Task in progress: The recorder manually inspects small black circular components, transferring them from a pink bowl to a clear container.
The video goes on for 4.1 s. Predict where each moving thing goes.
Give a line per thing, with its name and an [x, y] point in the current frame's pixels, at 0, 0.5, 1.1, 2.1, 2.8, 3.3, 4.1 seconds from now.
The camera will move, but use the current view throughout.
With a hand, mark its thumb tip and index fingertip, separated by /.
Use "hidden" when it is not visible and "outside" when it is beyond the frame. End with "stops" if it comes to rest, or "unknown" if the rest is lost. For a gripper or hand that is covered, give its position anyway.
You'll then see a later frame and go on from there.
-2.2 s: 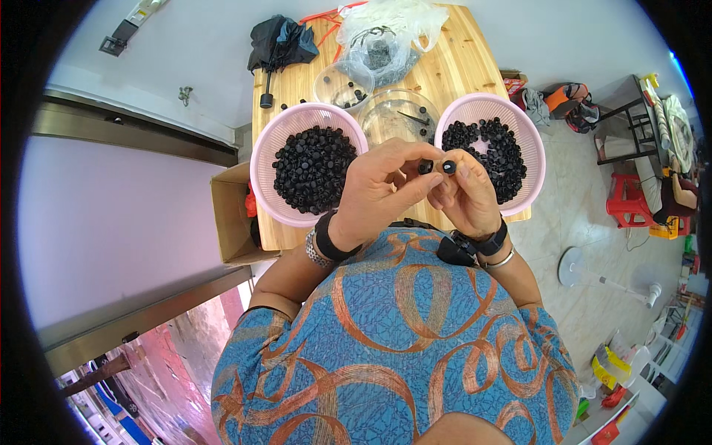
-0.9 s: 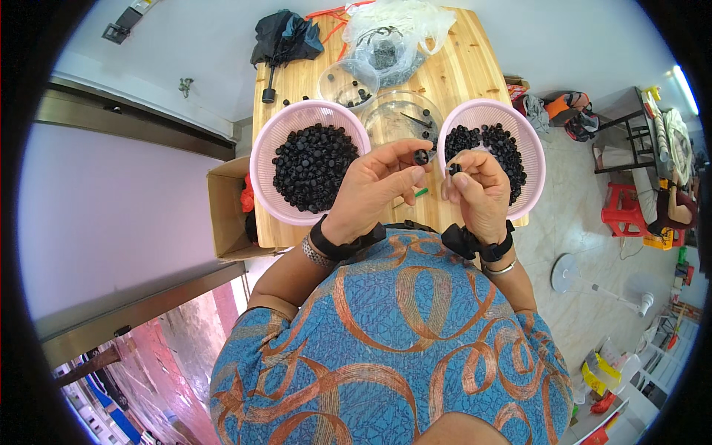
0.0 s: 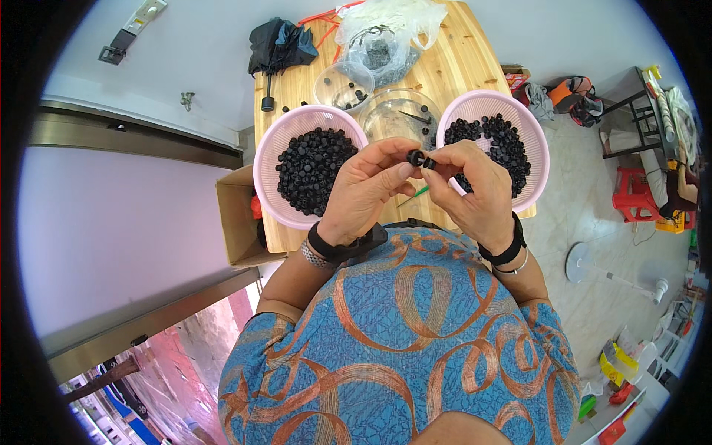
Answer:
black round cap: [415, 158] [422, 163] [427, 167] [432, 190] [433, 188] [402, 163] [362, 151]
left hand: [401, 166]/[413, 144] [411, 172]/[420, 149] [418, 177]/[426, 153] [421, 197]/[433, 179] [423, 195]/[431, 181] [389, 171]/[395, 156] [346, 154]/[362, 147]
right hand: [429, 175]/[439, 158] [433, 178]/[441, 161] [438, 181]/[444, 166] [436, 207]/[444, 181] [434, 199]/[447, 184] [414, 178]/[409, 156] [376, 170]/[371, 141]

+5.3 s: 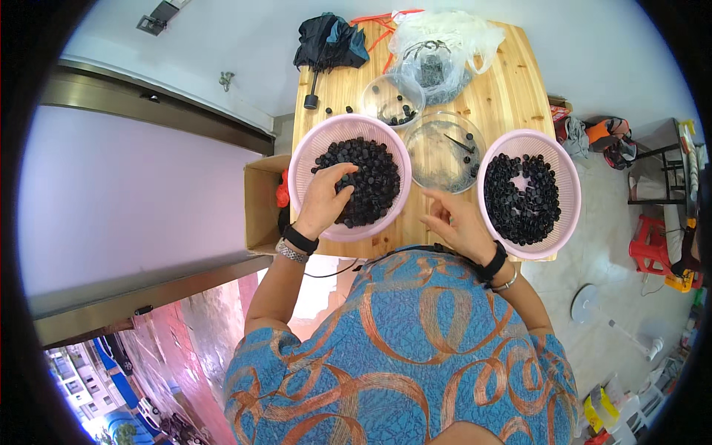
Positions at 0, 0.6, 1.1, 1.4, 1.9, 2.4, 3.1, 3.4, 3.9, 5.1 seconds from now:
small black round insert: hidden hidden hidden hidden [410, 97] [427, 149] [455, 144] [475, 142] [482, 175] [515, 228]
left hand: [353, 183]/[356, 169] [400, 118]/[405, 117] [397, 118]/[401, 115] [393, 102]/[395, 99] [393, 87]/[402, 87] [408, 112]/[414, 108] [432, 144]/[432, 144] [470, 143]/[479, 137] [472, 185]/[483, 164] [508, 227]/[516, 218]
right hand: [426, 219]/[425, 193] [438, 241]/[441, 227] [437, 221]/[438, 207] [432, 212]/[434, 197] [436, 169]/[439, 163] [423, 164]/[425, 167] [473, 174]/[467, 170] [491, 181]/[482, 176] [490, 197]/[486, 192] [522, 238]/[528, 227]

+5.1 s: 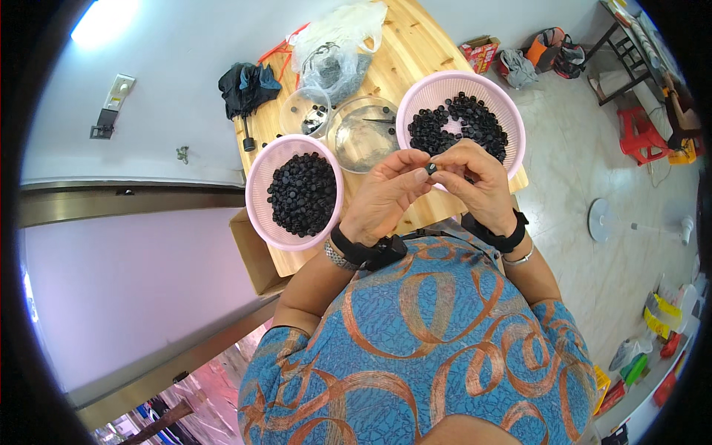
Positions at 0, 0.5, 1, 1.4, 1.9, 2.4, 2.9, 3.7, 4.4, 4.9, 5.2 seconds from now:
small black round insert: [431, 168] [397, 171] [399, 173] [408, 164] [396, 148] [419, 137] [418, 135] [423, 148] [429, 152] [426, 158] [426, 160]
black round cap: hidden hidden hidden hidden hidden [429, 147] [425, 155] [411, 151] [396, 151] [410, 154] [414, 154]
left hand: [418, 170]/[425, 158] [386, 176]/[392, 162] [390, 179]/[394, 165] [398, 170]/[402, 157] [392, 159]/[393, 141] [412, 146]/[416, 127] [412, 151]/[415, 127] [405, 162]/[401, 144] [390, 164]/[388, 140] [398, 167]/[403, 141] [401, 165]/[407, 140]
right hand: [441, 174]/[441, 160] [465, 138]/[466, 133] [455, 136]/[455, 135] [446, 137]/[443, 130] [433, 140]/[432, 133] [440, 149]/[439, 131] [428, 148]/[425, 131] [421, 164]/[422, 140] [428, 164]/[432, 143] [434, 171]/[436, 152] [439, 168]/[441, 148]

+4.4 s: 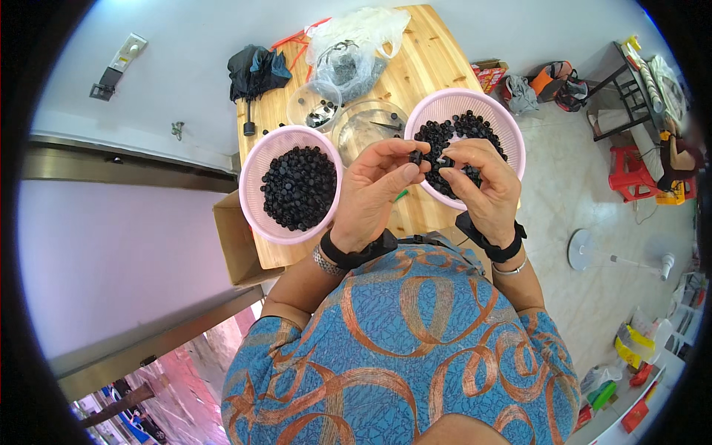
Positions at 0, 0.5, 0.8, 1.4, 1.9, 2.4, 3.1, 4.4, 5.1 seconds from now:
small black round insert: [447, 162] [445, 168] [448, 170] [460, 176] [463, 182] [457, 182] [449, 171] hidden hidden
black round cap: [416, 157] [429, 162] [433, 162] [444, 169] [452, 177] [452, 178] [441, 168] [446, 191] hidden
left hand: [409, 168]/[410, 145] [416, 172]/[424, 148] [419, 171]/[428, 148] [433, 177]/[442, 153] [439, 187]/[448, 161] [437, 185]/[447, 162] [426, 175]/[433, 153] [428, 193]/[434, 180] [288, 185]/[289, 168]
right hand: [444, 174]/[453, 154] [450, 182]/[458, 164] [457, 179]/[464, 161] [464, 185]/[474, 171] [468, 194]/[479, 180] [466, 193]/[476, 182] [459, 182]/[463, 165] [447, 207]/[449, 184] [438, 198]/[434, 183]

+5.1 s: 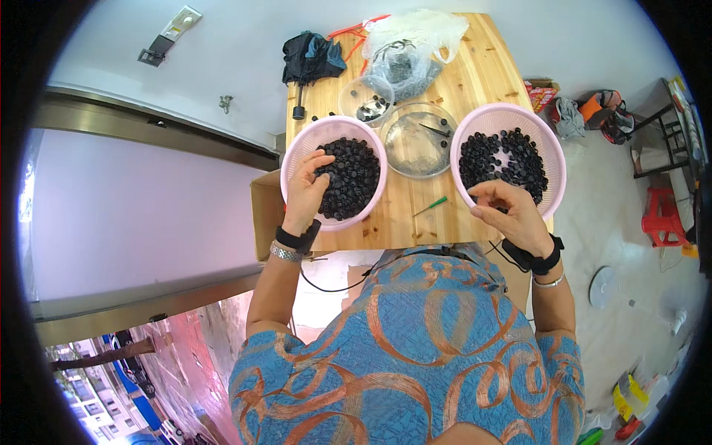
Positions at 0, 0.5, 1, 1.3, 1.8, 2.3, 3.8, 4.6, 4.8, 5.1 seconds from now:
small black round insert: hidden hidden hidden hidden hidden [349, 161] [392, 153] [413, 157] [413, 162] [411, 168]
left hand: [331, 175]/[334, 159] [376, 101]/[374, 96] [378, 105]/[377, 101] [384, 98]/[382, 93] [347, 159]/[350, 152] [343, 167]/[349, 152] [377, 157]/[388, 141] [397, 161]/[411, 150] [398, 165]/[411, 155] [395, 171]/[409, 162]
right hand: [475, 212]/[473, 195] [468, 219]/[468, 203] [461, 193]/[462, 180] [427, 145]/[427, 138] [414, 162]/[412, 161] [409, 142]/[407, 142] [407, 161]/[410, 151] [494, 173]/[499, 167] [491, 189]/[496, 179] [486, 183]/[489, 178]

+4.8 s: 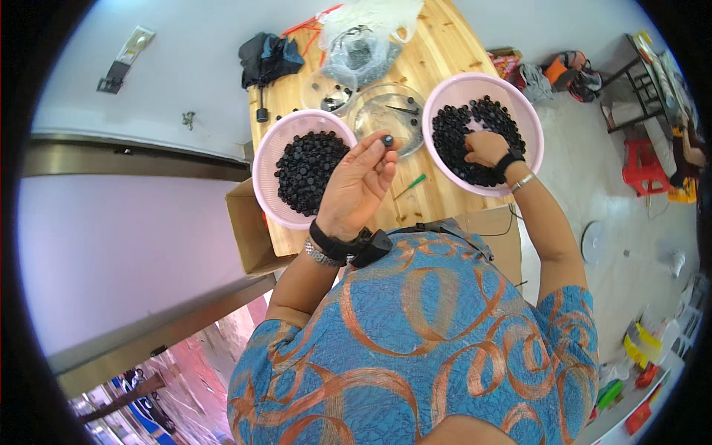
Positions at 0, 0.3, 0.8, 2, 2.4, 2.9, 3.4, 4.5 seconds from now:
small black round insert: [387, 140] [386, 147] [404, 150] [448, 152] [455, 152] [438, 143] [412, 161] [384, 180]
black round cap: hidden hidden hidden [448, 167] [451, 168] [460, 165] [423, 164] [371, 231]
left hand: [372, 146]/[384, 133] [370, 152]/[383, 141] [388, 155]/[399, 142] [431, 150]/[451, 142] [436, 151]/[453, 140] [443, 149]/[456, 141] [418, 152]/[427, 153] [366, 222]/[373, 224]
right hand: [469, 160]/[473, 150] [463, 156]/[465, 151] [457, 150]/[457, 145] [460, 162]/[460, 138] [459, 165]/[459, 144] [463, 155]/[464, 141] [463, 140]/[458, 134] [387, 179]/[384, 174]

